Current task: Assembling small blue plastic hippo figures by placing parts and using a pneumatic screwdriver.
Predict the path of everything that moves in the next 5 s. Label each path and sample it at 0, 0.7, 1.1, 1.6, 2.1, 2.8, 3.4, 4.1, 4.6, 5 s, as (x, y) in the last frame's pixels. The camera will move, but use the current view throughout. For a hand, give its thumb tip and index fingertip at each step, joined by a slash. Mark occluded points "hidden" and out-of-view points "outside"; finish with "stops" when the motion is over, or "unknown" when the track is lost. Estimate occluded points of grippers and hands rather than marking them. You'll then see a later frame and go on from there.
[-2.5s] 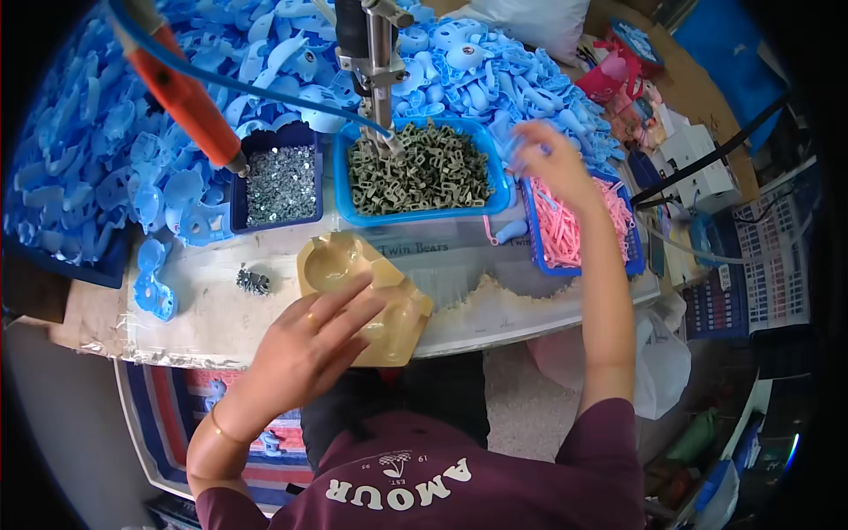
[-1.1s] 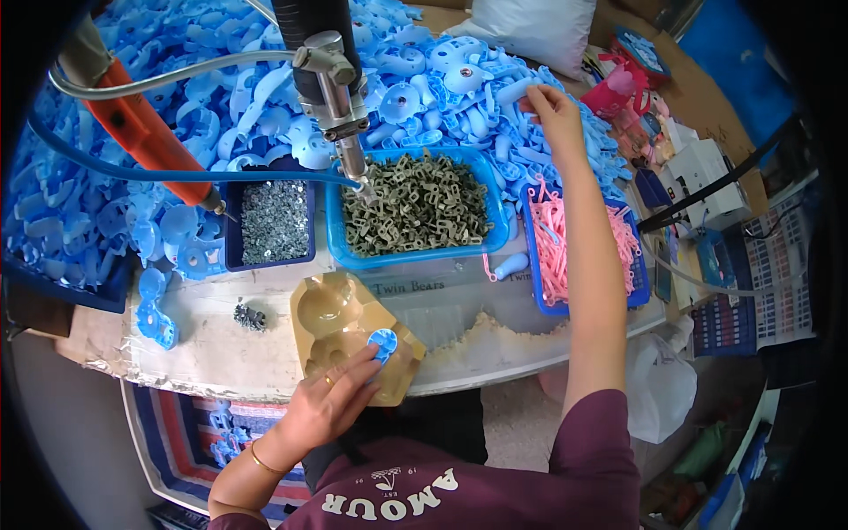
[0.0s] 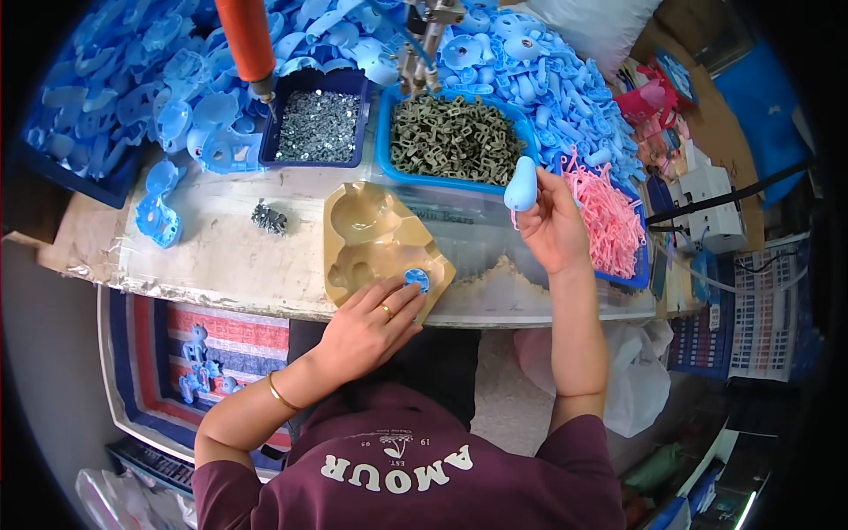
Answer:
blue hippo leg half: (416, 282) (410, 302) stops
rounded light blue plastic piece: (521, 185) (316, 319) (161, 436) hidden hidden hidden hidden hidden hidden hidden
blue hippo body shell: (160, 207) (160, 207) (160, 207) (160, 207) (160, 207) (160, 207) (160, 207) (160, 207) (158, 208) (331, 250)
left hand: (414, 329)/(421, 296) (319, 327)/(315, 286) (149, 446)/(154, 436) (128, 430)/(131, 426) (266, 323)/(268, 315) (345, 317)/(354, 306) (346, 328)/(355, 316) (307, 303)/(315, 287) (169, 247)/(165, 233) (346, 328)/(377, 308)
right hand: (542, 168)/(521, 165) (378, 277)/(377, 278) (360, 240)/(361, 245) (379, 250)/(384, 253) (534, 115)/(530, 123) (564, 104)/(557, 109) (564, 76)/(569, 74) (380, 304)/(381, 290) (381, 304)/(380, 290) (377, 323)/(356, 243)

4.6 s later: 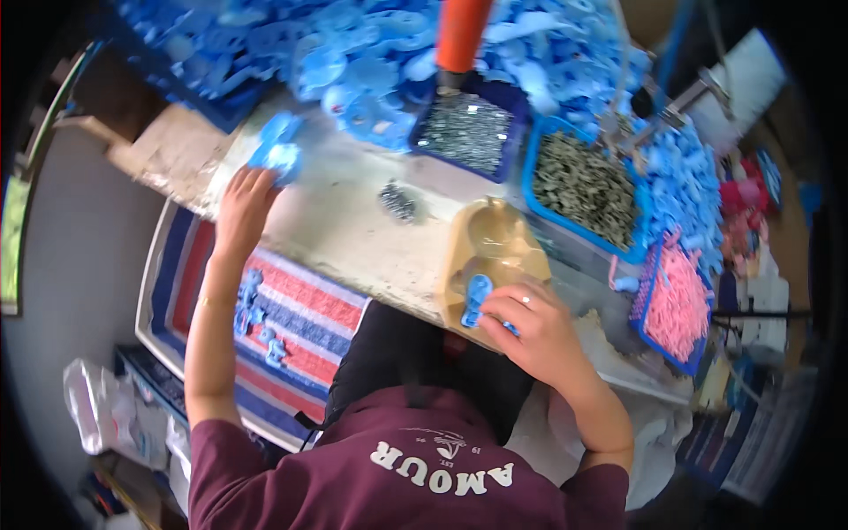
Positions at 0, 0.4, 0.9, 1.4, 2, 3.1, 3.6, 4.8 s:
blue hippo body shell: (277, 150) (472, 263) (507, 273) (509, 275) (507, 271) (497, 270) stops
small olive-grey clip: hidden hidden hidden hidden hidden (612, 215) (552, 282) (510, 264)
left hand: (274, 191)/(275, 176) (448, 335)/(487, 327) (452, 277)/(477, 233) (498, 324)/(523, 270) (502, 322)/(526, 276) (509, 316)/(532, 270) (534, 289)/(548, 264) (507, 245)/(514, 249)
right hand: (486, 323)/(490, 310) (478, 340)/(495, 264) (517, 332)/(528, 266) (526, 333)/(541, 283) (525, 330)/(540, 283) (610, 212)/(606, 209) (572, 284)/(574, 279) (529, 292)/(528, 262)

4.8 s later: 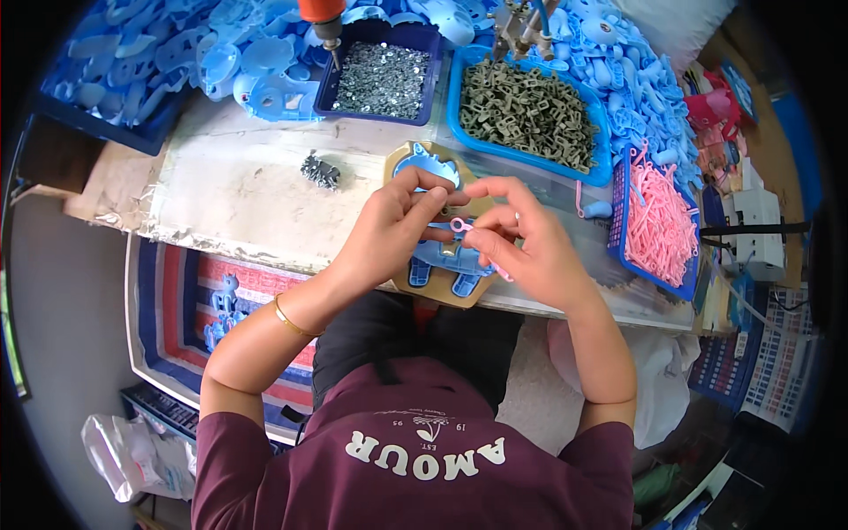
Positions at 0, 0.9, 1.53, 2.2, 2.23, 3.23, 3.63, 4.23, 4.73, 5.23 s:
small olive-grey clip: (448, 208) (454, 225) (427, 227) (425, 236) (424, 236) (418, 229) stops
pink plastic rod with ring: (482, 248) (469, 240) (437, 239) (448, 244) (449, 243) (465, 242) stops
orange electric screwdriver: (322, 12) (322, 12) (322, 12) (322, 12) (322, 12) (322, 12) (416, 12) (492, 9) (589, 72) (603, 106)
left hand: (440, 188)/(453, 191) (447, 209)/(453, 216) (390, 175)/(395, 161) (414, 270)/(424, 242) (416, 270)/(424, 243) (390, 199)/(393, 185) (391, 101)/(380, 93) (410, 109)/(401, 96) (468, 229)/(449, 219) (479, 256)/(466, 238)
right hand: (475, 235)/(468, 202) (468, 236)/(480, 223) (442, 244)/(448, 237) (455, 254)/(458, 244) (461, 251)/(465, 240) (334, 43)/outside outside (421, 47)/(430, 2) (473, 135)/(472, 69) (495, 171)/(489, 104)

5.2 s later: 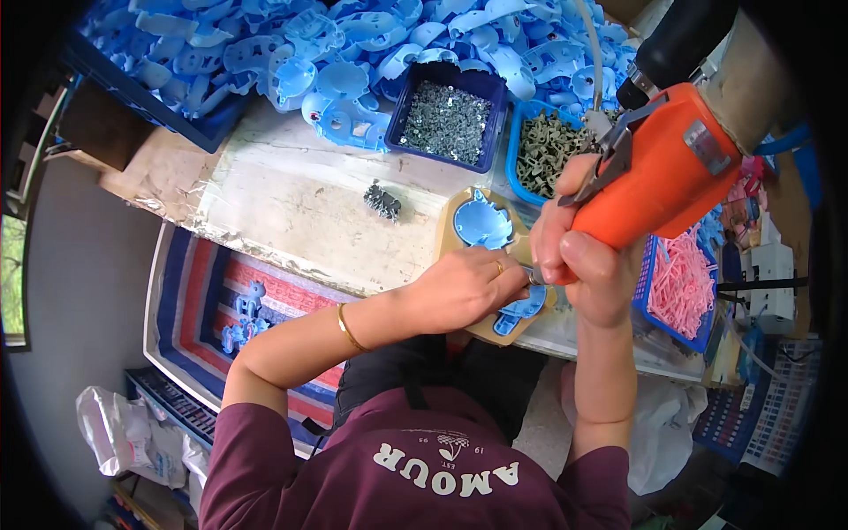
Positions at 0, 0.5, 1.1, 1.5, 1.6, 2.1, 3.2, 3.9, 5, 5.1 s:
blue hippo leg half: (506, 323) (506, 323) (506, 323) (506, 323) (506, 323) (506, 323) (506, 323) (506, 323) (506, 323) (494, 348)
blue hippo leg half: (466, 309) (466, 309) (466, 309) (466, 309) (466, 309) (466, 309) (466, 309) (466, 309) (466, 309) (442, 331)
blue hippo body shell: (497, 256) (497, 256) (497, 256) (497, 256) (497, 256) (497, 256) (497, 256) (497, 256) (495, 264) (497, 278)
orange electric screwdriver: (647, 179) (656, 227) (624, 204) (618, 209) (619, 208) (622, 159) (441, 10) stops
black and steel pneumatic screwdriver: (676, 46) (676, 46) (676, 46) (676, 46) (676, 46) hidden (719, 95) (691, 151) (646, 102) (647, 99)
left hand: (522, 299)/(513, 281) (512, 314)/(520, 291) (494, 315)/(510, 298) (495, 312)/(505, 294) (495, 307)/(505, 291) (489, 316)/(502, 301) (498, 311)/(510, 292) (452, 300)/(467, 279) (458, 303)/(470, 292) (438, 316)/(448, 302)
right hand: (559, 230)/(559, 171) (577, 246)/(585, 198) (553, 231)/(559, 193) (546, 233)/(551, 213) (548, 229)/(554, 219) (564, 229)/(575, 155) (704, 85)/(665, 3) (669, 127)/(629, 58) unknown

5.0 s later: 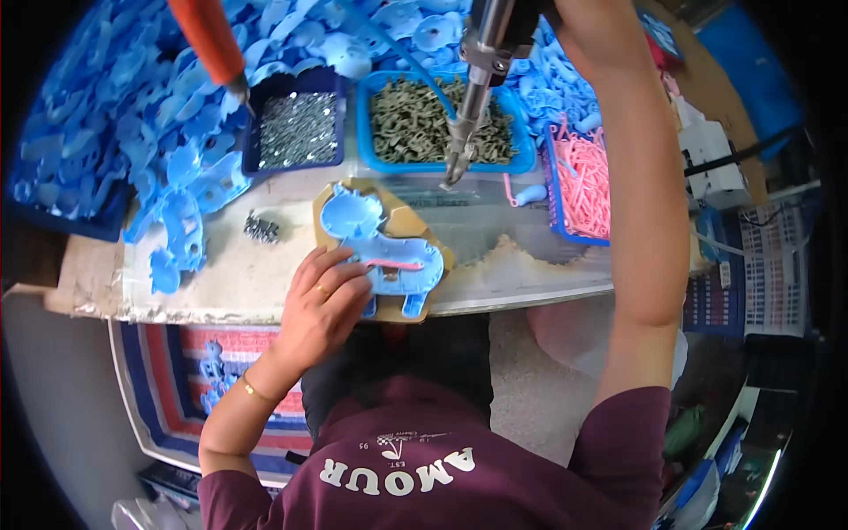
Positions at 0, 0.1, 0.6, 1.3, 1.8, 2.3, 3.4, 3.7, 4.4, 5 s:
blue hippo leg half: (413, 305) (406, 331) hidden hidden hidden hidden hidden hidden hidden hidden
blue hippo leg half: (368, 307) (351, 331) hidden hidden hidden hidden hidden hidden hidden hidden
pink plastic rod with ring: (392, 264) (388, 281) hidden hidden hidden hidden hidden hidden hidden hidden
black and steel pneumatic screwdriver: (501, 26) (505, 23) (400, 36) stops
blue hippo leg half: hidden hidden hidden (407, 252) (415, 276) hidden (417, 300) stops
blue hippo leg half: hidden hidden hidden hidden (572, 60) (380, 273) hidden hidden hidden hidden
blue hippo body shell: (178, 246) (178, 246) (178, 246) (178, 246) (178, 246) (178, 246) (308, 276) (392, 244) (391, 241) (384, 241)
left hand: (367, 296)/(371, 282) (346, 316)/(347, 300) (268, 364)/(266, 320) (395, 303)/(414, 275) (406, 321)/(424, 295) (388, 347)/(407, 327) (270, 309)/(272, 295) (370, 299)/(391, 284) (408, 287)/(405, 232) (408, 287)/(399, 237)

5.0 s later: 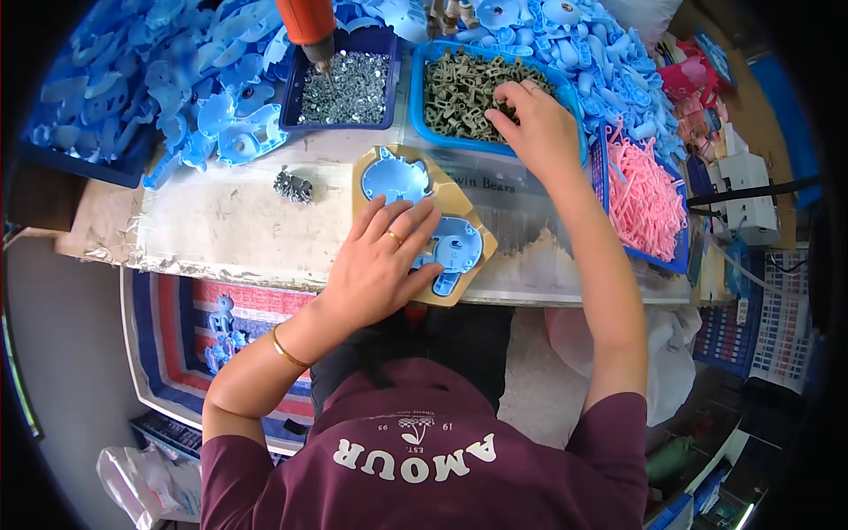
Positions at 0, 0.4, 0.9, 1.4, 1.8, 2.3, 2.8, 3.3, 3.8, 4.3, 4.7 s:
small olive-grey clip: (500, 109) (527, 125) (434, 213) (435, 221) (438, 223) (435, 229) (427, 230) (397, 231) (402, 236) hidden hidden
pink plastic rod with ring: hidden hidden hidden (643, 191) (543, 228) (449, 240) (444, 238) (407, 240) (422, 240) (428, 237) (430, 241)
left hand: (436, 268)/(434, 215) (446, 256)/(445, 200) (437, 221)/(435, 211) (432, 226)/(433, 218) (429, 205)/(432, 212) (432, 219)/(429, 227) (421, 217)/(422, 217) (368, 216)/(379, 202) (391, 271)/(403, 244) (392, 269)/(402, 246) (393, 266)/(398, 240)
right hand: (502, 110)/(505, 98) (532, 127)/(525, 117) (574, 195)/(578, 186) (637, 187)/(638, 189) (543, 218)/(539, 201) (449, 250)/(460, 228) (444, 246)/(449, 237) (412, 245)/(418, 236) (431, 248)/(430, 238) (457, 245)/(464, 244) (407, 199)/(416, 161)

